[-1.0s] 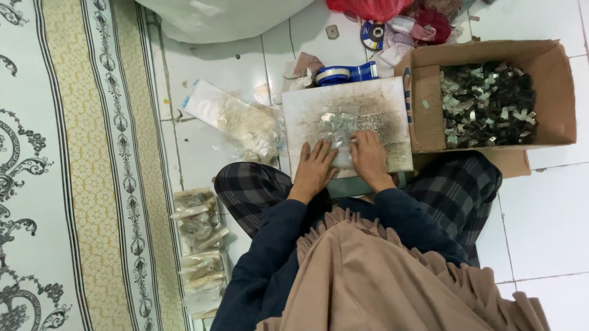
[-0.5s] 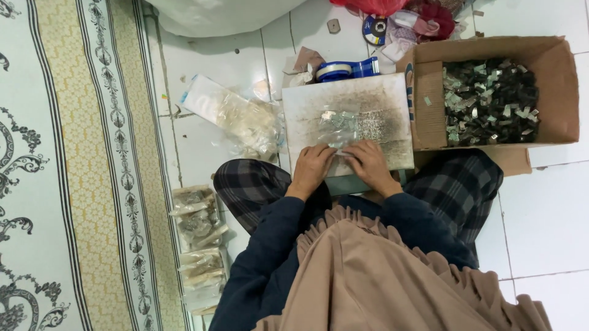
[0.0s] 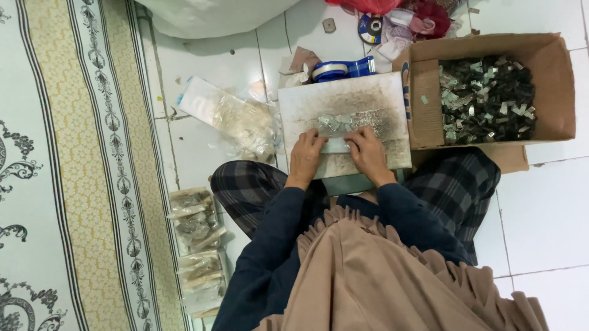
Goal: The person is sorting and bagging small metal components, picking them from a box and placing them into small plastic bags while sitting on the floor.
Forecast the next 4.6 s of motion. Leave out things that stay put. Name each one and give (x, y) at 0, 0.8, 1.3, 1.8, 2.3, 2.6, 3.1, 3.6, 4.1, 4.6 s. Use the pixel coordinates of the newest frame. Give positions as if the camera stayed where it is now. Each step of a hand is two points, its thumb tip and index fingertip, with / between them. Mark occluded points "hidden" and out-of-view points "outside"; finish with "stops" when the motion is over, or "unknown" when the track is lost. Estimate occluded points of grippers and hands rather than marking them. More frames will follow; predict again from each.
small clear plastic bag of metal parts: (335, 135) (336, 133) (338, 132) (338, 128) stops
left hand: (322, 141)/(326, 141) (323, 140)/(327, 135) (331, 140)/(329, 135) (329, 135)/(336, 133) (331, 135)/(336, 132) stops
right hand: (349, 141)/(346, 138) (350, 138)/(349, 133) (348, 136)/(349, 132) (347, 130)/(355, 131) (373, 64)/(370, 64) (368, 69)/(368, 65) (367, 64)/(364, 64) (388, 59)/(384, 52) (384, 67)/(385, 57) (389, 56)/(392, 46)

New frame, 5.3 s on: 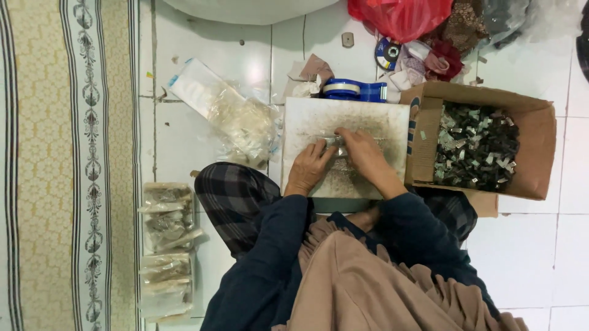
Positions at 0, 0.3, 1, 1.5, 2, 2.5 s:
small clear plastic bag of metal parts: (335, 144) (331, 141) (310, 142) (170, 206) (147, 231) hidden
left hand: (331, 151)/(333, 149) (332, 150)/(330, 146) (300, 152)/(303, 152) (156, 225)/(161, 213) (155, 231)/(146, 216) (315, 180)/(324, 170)
right hand: (348, 144)/(336, 127) (349, 141)/(333, 117) (323, 138)/(334, 129) (190, 205)/(191, 190) (189, 212)/(182, 199) (318, 115)/(313, 107)

